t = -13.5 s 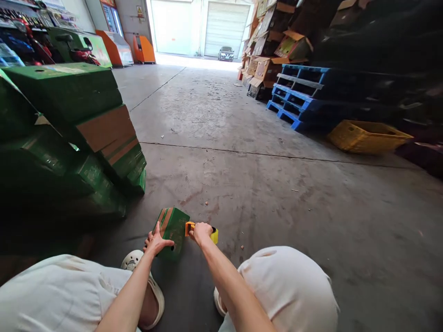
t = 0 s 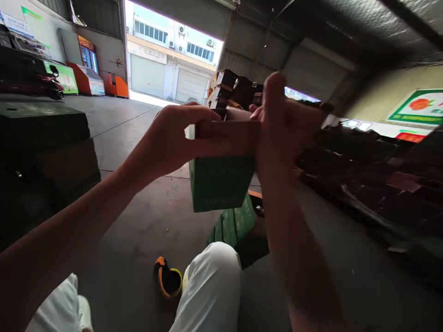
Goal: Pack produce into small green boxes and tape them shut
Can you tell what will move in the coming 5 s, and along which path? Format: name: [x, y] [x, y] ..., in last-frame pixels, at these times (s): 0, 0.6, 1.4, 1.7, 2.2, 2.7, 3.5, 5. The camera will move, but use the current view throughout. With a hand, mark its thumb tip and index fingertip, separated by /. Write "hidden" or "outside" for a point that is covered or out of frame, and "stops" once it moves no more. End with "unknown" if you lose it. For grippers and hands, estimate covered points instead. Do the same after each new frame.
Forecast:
orange and yellow tape dispenser: [168, 278] [168, 278] [168, 278] [168, 278] [168, 278] [158, 284] [183, 253] [181, 258]
small green produce box: [223, 164] [139, 239] [134, 256] [131, 256] [128, 255] [123, 258] stops
left hand: [225, 131]/[211, 136] [137, 238]/[128, 248] [123, 248]/[128, 242] [108, 259]/[103, 248] [103, 248]/[109, 238] [133, 251]/[132, 247] [131, 247]/[133, 249] [113, 254]/[117, 245]
right hand: [275, 73]/[255, 128] [148, 226]/[147, 240] [153, 239]/[155, 236] [147, 243]/[146, 249] [154, 250]/[153, 256] [154, 289]/[154, 280] [179, 252]/[178, 250] [137, 254]/[132, 250]

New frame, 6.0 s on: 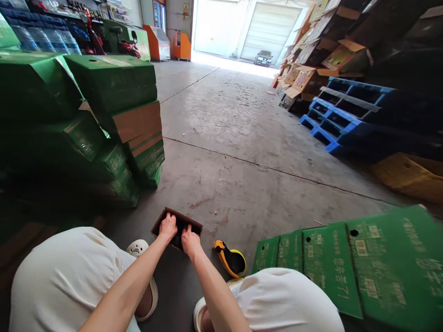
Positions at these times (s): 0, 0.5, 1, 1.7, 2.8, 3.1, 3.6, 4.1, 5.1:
left hand: [173, 225]/[175, 221] [165, 220]/[164, 215] [169, 225]/[164, 217] [169, 224]/[165, 219] unknown
right hand: [186, 236]/[184, 228] [203, 234]/[200, 231] [194, 236]/[203, 223] [183, 244]/[183, 247] [199, 222]/[200, 220] [191, 230]/[188, 227] [189, 237]/[187, 231] [192, 229]/[201, 226] [220, 252]/[222, 252]

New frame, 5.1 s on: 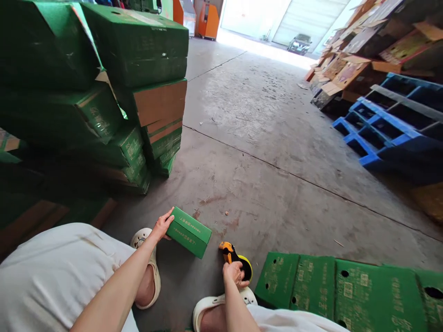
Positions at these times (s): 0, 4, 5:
orange and yellow tape dispenser: [236, 262] [183, 227] [191, 234]
small green produce box: [188, 231] [174, 238] [174, 238]
right hand: [228, 258]/[230, 258] [185, 224]/[192, 232] [189, 229]/[203, 237]

